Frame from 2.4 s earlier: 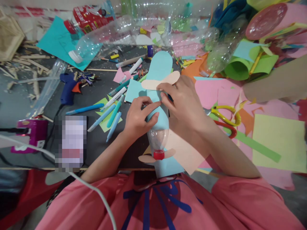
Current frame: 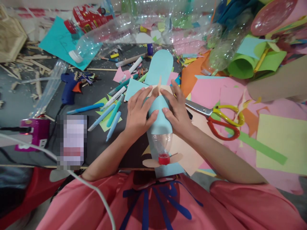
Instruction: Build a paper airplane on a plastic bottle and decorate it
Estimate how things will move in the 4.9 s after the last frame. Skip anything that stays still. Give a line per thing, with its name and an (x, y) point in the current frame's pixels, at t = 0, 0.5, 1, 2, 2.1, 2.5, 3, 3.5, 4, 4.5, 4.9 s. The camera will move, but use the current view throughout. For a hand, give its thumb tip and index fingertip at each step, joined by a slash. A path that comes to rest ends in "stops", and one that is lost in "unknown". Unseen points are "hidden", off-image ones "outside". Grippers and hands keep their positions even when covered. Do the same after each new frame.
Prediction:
left hand: (157, 112)/(158, 94) (157, 112)/(159, 94) (157, 112)/(155, 86) (156, 111)/(159, 90) (157, 111)/(159, 90) (157, 110)/(161, 90) (158, 112)/(153, 93) (159, 112)/(156, 93) (158, 111)/(153, 95) (157, 112)/(155, 92) (157, 111)/(160, 90)
right hand: (162, 109)/(158, 89) (161, 110)/(157, 89) (160, 110)/(160, 85) (163, 111)/(169, 90) (163, 111)/(163, 93) (162, 110)/(159, 91) (162, 111)/(173, 85) (162, 111)/(166, 86) (161, 111)/(159, 90) stops

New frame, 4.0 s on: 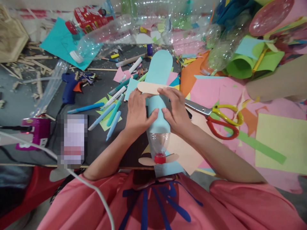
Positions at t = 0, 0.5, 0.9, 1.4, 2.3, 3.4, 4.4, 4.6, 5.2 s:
plastic bottle wrapped in blue paper with red cap: (159, 124) (159, 124) (159, 124) (159, 123) (159, 123) (159, 123) (163, 114) (167, 107) (158, 97)
peach paper tail piece: (154, 88) (154, 87) (161, 87) (160, 89) (160, 88) (157, 88) (152, 83) (156, 73) (152, 61)
left hand: (157, 110)/(152, 95) (157, 111)/(155, 91) (156, 110)/(160, 90) (156, 110)/(150, 85) (157, 109)/(152, 84) (158, 109)/(155, 86) (153, 104)/(138, 80) (138, 96)/(128, 77) (152, 102)/(148, 83)
right hand: (161, 110)/(159, 89) (162, 111)/(160, 89) (162, 110)/(158, 90) (162, 110)/(171, 82) (162, 109)/(160, 86) (159, 109)/(159, 85) (155, 119)/(160, 97) (164, 117)/(165, 87) (160, 101)/(161, 82)

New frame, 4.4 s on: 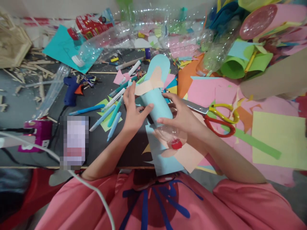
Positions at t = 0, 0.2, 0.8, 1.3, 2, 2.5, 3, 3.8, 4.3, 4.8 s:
plastic bottle wrapped in blue paper with red cap: (162, 114) (166, 107) (157, 98) (165, 101) (161, 101) stops
peach paper tail piece: (151, 84) (154, 75) (151, 64) (168, 65) (164, 68) (157, 66) stops
light blue paper wing: (138, 98) (138, 98) (138, 98) (138, 98) (139, 95) (141, 91) (155, 92) (195, 90) (196, 96) (187, 90)
dark blue hot glue gun: (72, 86) (72, 86) (72, 86) (72, 86) (72, 86) (72, 86) (72, 86) (72, 86) (74, 84) (75, 60)
left hand: (152, 105)/(137, 82) (138, 97)/(128, 79) (151, 102)/(147, 84) (155, 105)/(155, 91) (129, 97)/(126, 96) (142, 95)/(140, 96) (150, 102)/(145, 113) (127, 90)/(128, 96) (91, 95)/(70, 91) (96, 90)/(81, 77)
right hand: (154, 118)/(159, 98) (163, 116)/(163, 88) (159, 101)/(159, 84) (168, 107)/(167, 88) (165, 108)/(168, 85) (164, 116)/(154, 105) (165, 121)/(163, 94) (178, 101)/(176, 111) (178, 99)/(174, 111) (178, 99)/(174, 105)

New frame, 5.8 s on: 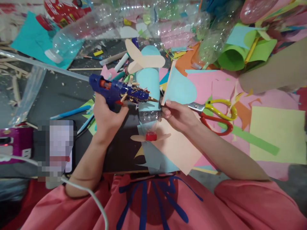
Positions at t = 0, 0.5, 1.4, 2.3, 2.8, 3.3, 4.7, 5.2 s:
light blue paper wing: (179, 88) (179, 89) (179, 90) (178, 92) (177, 92) (176, 93) (173, 94) (173, 93)
dark blue hot glue gun: (115, 91) (118, 93) (116, 93) (114, 93) (111, 91) (108, 89) (99, 85) (96, 83)
left hand: (124, 103)/(111, 90) (124, 105)/(115, 94) (121, 104)/(112, 94) (119, 103)/(111, 95) (117, 103)/(107, 91) (115, 102)/(101, 86) (110, 95)/(95, 80) (107, 95)/(91, 77)
right hand: (162, 102)/(165, 108) (161, 103)/(168, 111) (161, 104)/(168, 113) (161, 106)/(170, 114) (160, 109)/(170, 115) (160, 111)/(169, 114) (160, 115)/(168, 116) (159, 115)/(168, 116)

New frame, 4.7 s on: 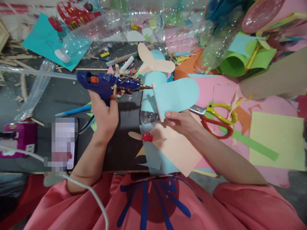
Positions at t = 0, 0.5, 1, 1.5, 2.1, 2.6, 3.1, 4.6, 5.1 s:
plastic bottle wrapped in blue paper with red cap: (151, 103) (151, 103) (151, 103) (151, 103) (145, 108) (146, 109) (148, 108) stops
peach paper tail piece: (154, 65) (154, 65) (154, 65) (154, 65) (141, 74) (141, 74) stops
light blue paper wing: (176, 96) (176, 95) (179, 94) (183, 90) (172, 95) (182, 96) (183, 98) (181, 97) (180, 97)
dark blue hot glue gun: (106, 84) (103, 83) (58, 71) (60, 85) stops
left hand: (115, 95)/(101, 80) (112, 95)/(98, 77) (88, 90)/(62, 75) (127, 94)/(131, 91) (141, 105)/(139, 91) (144, 108)/(141, 91) (146, 109)/(142, 90) stops
right hand: (163, 115)/(170, 117) (162, 115)/(170, 117) (166, 113)/(177, 117) (175, 103)/(177, 103) (165, 110)/(167, 108) (168, 107)/(171, 110) (166, 108)/(169, 109) stops

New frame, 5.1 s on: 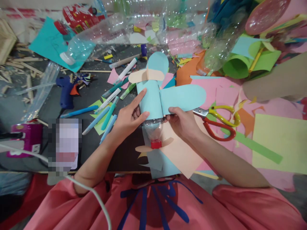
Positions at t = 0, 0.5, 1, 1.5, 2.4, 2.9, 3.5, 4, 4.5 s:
right hand: (168, 109)/(171, 112) (167, 110)/(170, 113) (164, 108)/(170, 113) (162, 109)/(169, 115) (162, 110)/(167, 117) (162, 110)/(169, 116) (160, 110)/(169, 117) stops

